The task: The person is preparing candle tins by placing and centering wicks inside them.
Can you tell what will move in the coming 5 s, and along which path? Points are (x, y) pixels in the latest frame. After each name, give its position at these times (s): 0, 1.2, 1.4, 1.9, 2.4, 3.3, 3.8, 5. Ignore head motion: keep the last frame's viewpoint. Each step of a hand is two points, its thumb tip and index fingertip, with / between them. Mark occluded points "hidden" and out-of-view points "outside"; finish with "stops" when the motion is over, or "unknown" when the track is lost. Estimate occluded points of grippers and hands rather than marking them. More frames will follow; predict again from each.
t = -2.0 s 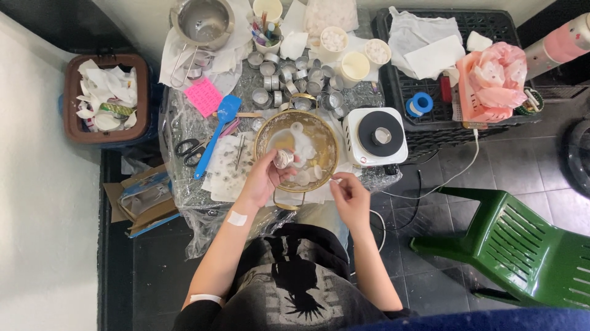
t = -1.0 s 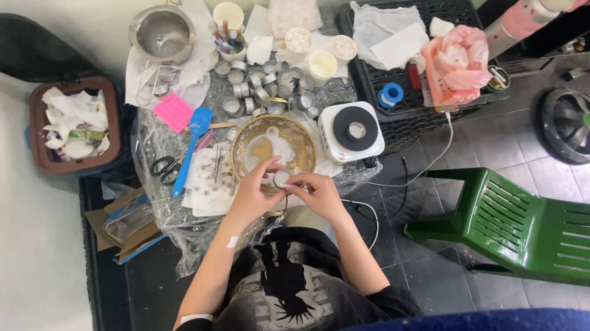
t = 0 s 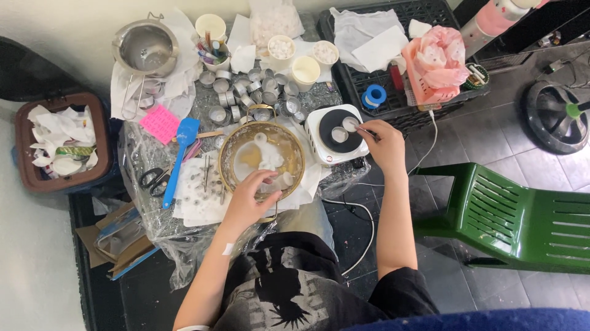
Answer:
left hand: (280, 194)/(276, 175) (263, 176)/(254, 167) stops

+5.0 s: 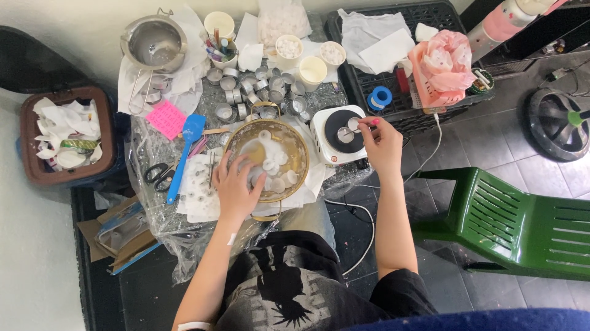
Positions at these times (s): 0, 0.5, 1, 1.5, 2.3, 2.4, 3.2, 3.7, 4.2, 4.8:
thin pink-handled tool: (366, 126) (364, 130) (368, 125) (382, 127) (299, 176) (294, 177) (278, 176) (276, 175) (270, 172) hidden
metal tweezers: (211, 169) (211, 169) (211, 169) (211, 169) (211, 169) (214, 173) (252, 172) (276, 166) (277, 168) (359, 147)
left hand: (264, 175)/(256, 168) (264, 175)/(256, 168) (264, 175)/(257, 168) (265, 176)/(256, 168) (222, 178)/(216, 169) (218, 176)/(211, 171) (257, 177)/(256, 170) (275, 176)/(274, 172) (270, 166)/(275, 165) (255, 158)/(259, 158)
right hand: (361, 125)/(360, 121) (359, 128)/(358, 124) (363, 124)/(364, 120) (372, 127)/(373, 123) (292, 172)/(290, 166) (286, 176)/(284, 169) (282, 176)/(276, 168) (283, 176)/(282, 167) (283, 175)/(280, 168) (360, 151)/(364, 145)

